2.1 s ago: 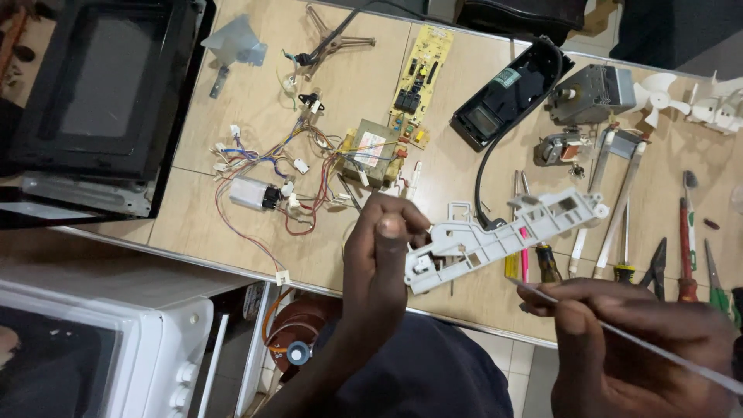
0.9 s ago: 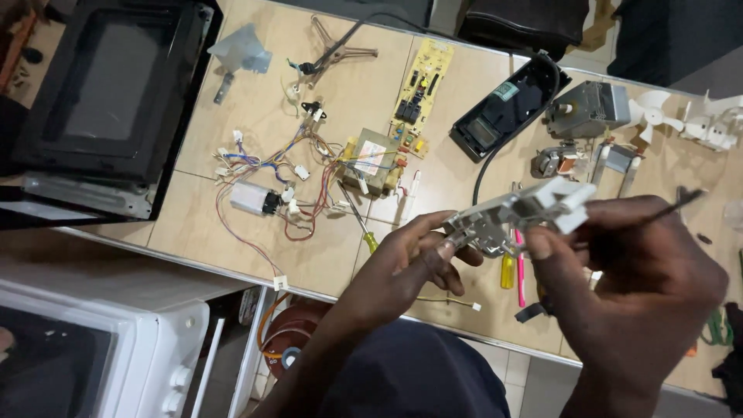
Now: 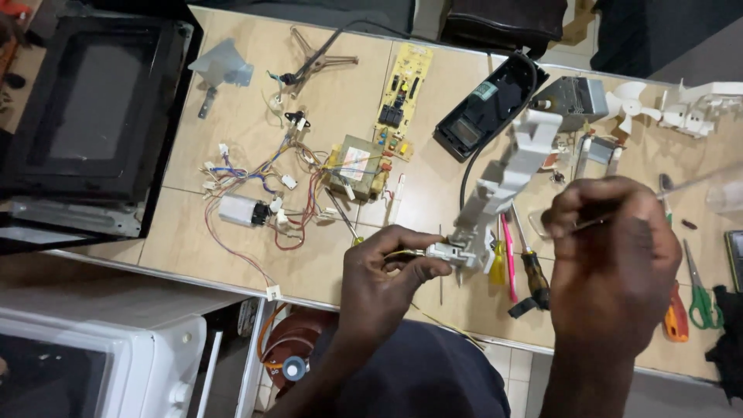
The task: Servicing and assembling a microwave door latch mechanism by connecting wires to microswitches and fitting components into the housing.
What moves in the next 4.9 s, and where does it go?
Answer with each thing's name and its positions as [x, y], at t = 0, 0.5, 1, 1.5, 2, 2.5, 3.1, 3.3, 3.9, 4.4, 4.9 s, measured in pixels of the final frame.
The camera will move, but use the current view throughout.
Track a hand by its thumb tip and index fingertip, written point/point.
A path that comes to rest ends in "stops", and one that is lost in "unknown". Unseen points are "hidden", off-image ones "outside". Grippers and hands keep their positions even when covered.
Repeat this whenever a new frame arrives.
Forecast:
white plastic latch housing: [502, 186] [486, 171] [563, 219] [542, 205] [558, 209] [564, 214] [561, 219] [557, 218] [532, 183] [530, 182] [535, 200]
long thin metal rod tool: [662, 194] [560, 284] [570, 272] [553, 258] [572, 264] [571, 258] [588, 250] [584, 251] [550, 250] [561, 270] [563, 263]
white microswitch with yellow and black wires: [441, 251] [438, 259] [428, 268] [426, 259] [434, 260] [436, 255] [432, 248] [430, 247] [428, 239] [422, 240] [425, 246]
left hand: [445, 260]/[441, 252] [445, 273]/[438, 245] [425, 276]/[426, 280] [424, 270]/[424, 263] [438, 270]/[433, 246] [451, 267]/[440, 239] [440, 254]/[439, 234] [439, 249]/[435, 232] [442, 249]/[434, 231] [427, 249]/[431, 230] [433, 257]/[434, 225]
right hand: [633, 202]/[583, 203] [522, 271]/[516, 262] [506, 264]/[540, 259] [501, 269]/[528, 254] [504, 263]/[529, 249] [516, 258]/[550, 259] [523, 260]/[567, 245] [523, 261]/[526, 247] [494, 246]/[520, 215] [493, 257]/[529, 239] [507, 240]/[540, 196]

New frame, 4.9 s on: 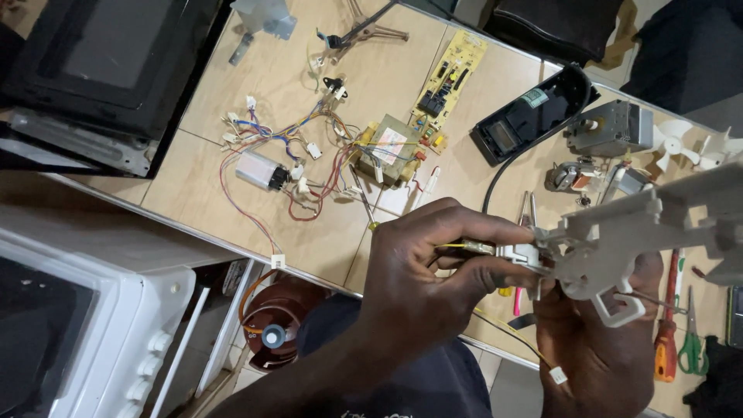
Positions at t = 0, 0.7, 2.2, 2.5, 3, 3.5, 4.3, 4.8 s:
white plastic latch housing: [639, 226] [626, 201] [627, 186] [638, 201] [621, 132] [654, 219] [658, 238] [642, 186]
long thin metal rod tool: [633, 294] [629, 294] [636, 300] [642, 303] [638, 291] [697, 285] hidden hidden
white microswitch with yellow and black wires: [519, 254] [511, 245] [495, 244] [502, 248] [505, 231] [514, 244] [531, 272] [522, 260]
left hand: [534, 268]/[528, 233] [517, 255]/[522, 238] [493, 250]/[502, 232] [497, 253]/[508, 236] [510, 251]/[505, 219] [502, 246]/[505, 230] [521, 267]/[522, 251] [508, 249]/[516, 237]
right hand: [575, 259]/[616, 219] [566, 267]/[599, 267] [568, 271]/[601, 285] [575, 270]/[606, 287] [581, 257]/[607, 274] [657, 250]/[617, 231] [533, 283]/[576, 238] [553, 272]/[570, 227]

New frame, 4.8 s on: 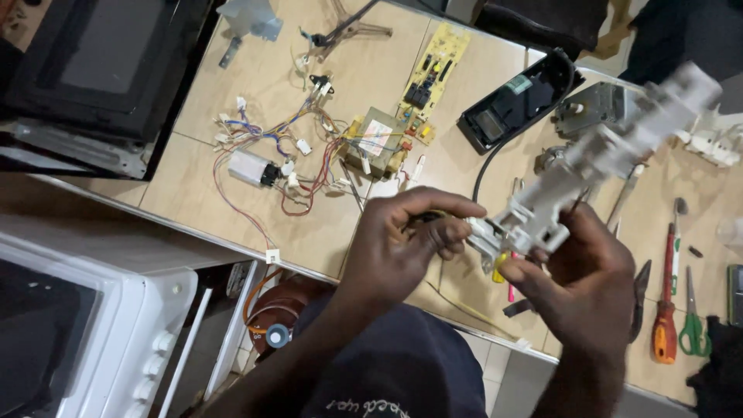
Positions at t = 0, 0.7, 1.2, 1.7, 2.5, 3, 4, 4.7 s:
white plastic latch housing: [592, 157] [452, 139] [467, 141] [523, 154] [536, 154] [534, 151] [532, 137] [572, 158]
long thin metal rod tool: hidden [604, 349] [559, 353] [622, 333] [633, 329] [625, 315] [604, 255] [606, 300]
left hand: [466, 225]/[477, 215] [439, 238]/[446, 205] [449, 238]/[455, 232] [439, 231]/[453, 227] [447, 230]/[464, 229] [450, 229]/[464, 226] [452, 209]/[473, 190] [467, 229]/[478, 200]
right hand: [519, 249]/[535, 205] [594, 359]/[602, 333] [509, 329]/[527, 301] [531, 265]/[532, 266] [544, 271]/[554, 291] [547, 265]/[550, 278] [525, 221]/[521, 226] [524, 230]/[515, 246]

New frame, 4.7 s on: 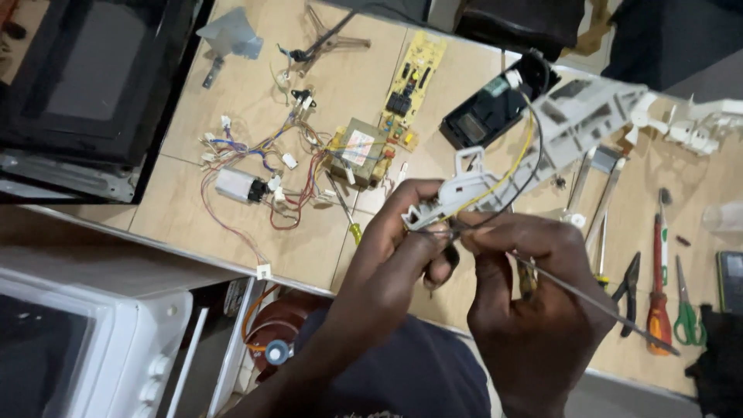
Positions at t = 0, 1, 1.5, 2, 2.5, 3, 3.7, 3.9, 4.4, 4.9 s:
white plastic latch housing: [534, 151] [550, 185] [544, 199] [540, 203] [546, 190] [543, 182] [551, 185] [539, 190] [518, 170] [506, 187]
long thin metal rod tool: [569, 287] [593, 298] [570, 315] [528, 314] [537, 323] [513, 348] [559, 331] [557, 335] [558, 286] [542, 186]
left hand: [438, 226]/[450, 198] [437, 215]/[463, 199] [447, 242]/[470, 208] [443, 235]/[461, 212] [448, 230]/[464, 206] [439, 228]/[457, 207] [450, 236]/[462, 200] [456, 241]/[468, 204] [474, 262]/[477, 213] [455, 271]/[461, 197]
right hand: [489, 224]/[480, 240] [505, 230]/[522, 252] [490, 236]/[495, 255] [480, 240]/[467, 249] [477, 243]/[470, 254] [473, 259]/[459, 261] [488, 253]/[492, 266] [487, 254]/[487, 264] [560, 280]/[565, 263] [543, 216]/[504, 201]

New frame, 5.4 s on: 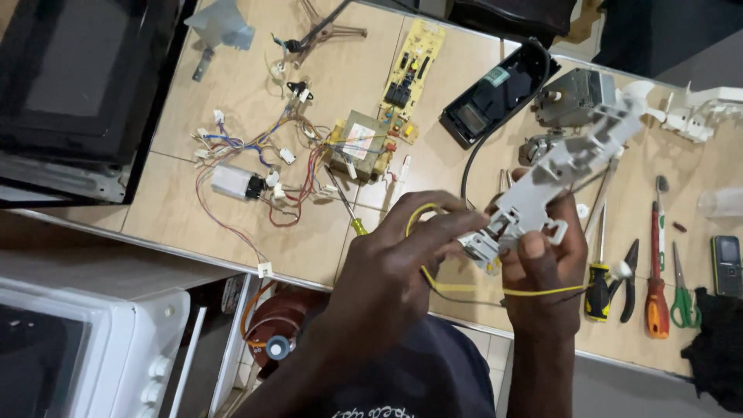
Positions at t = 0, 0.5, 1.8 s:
white plastic latch housing: [557, 174] [588, 203] [558, 190]
long thin metal rod tool: [584, 186] hidden [607, 183]
white microswitch with yellow and black wires: [476, 245] [448, 224] [334, 198]
left hand: [400, 274]/[483, 221] [437, 232]/[432, 219] [307, 206]/[324, 198]
right hand: [532, 235]/[522, 173] [527, 266]/[556, 181] [532, 240]/[542, 226]

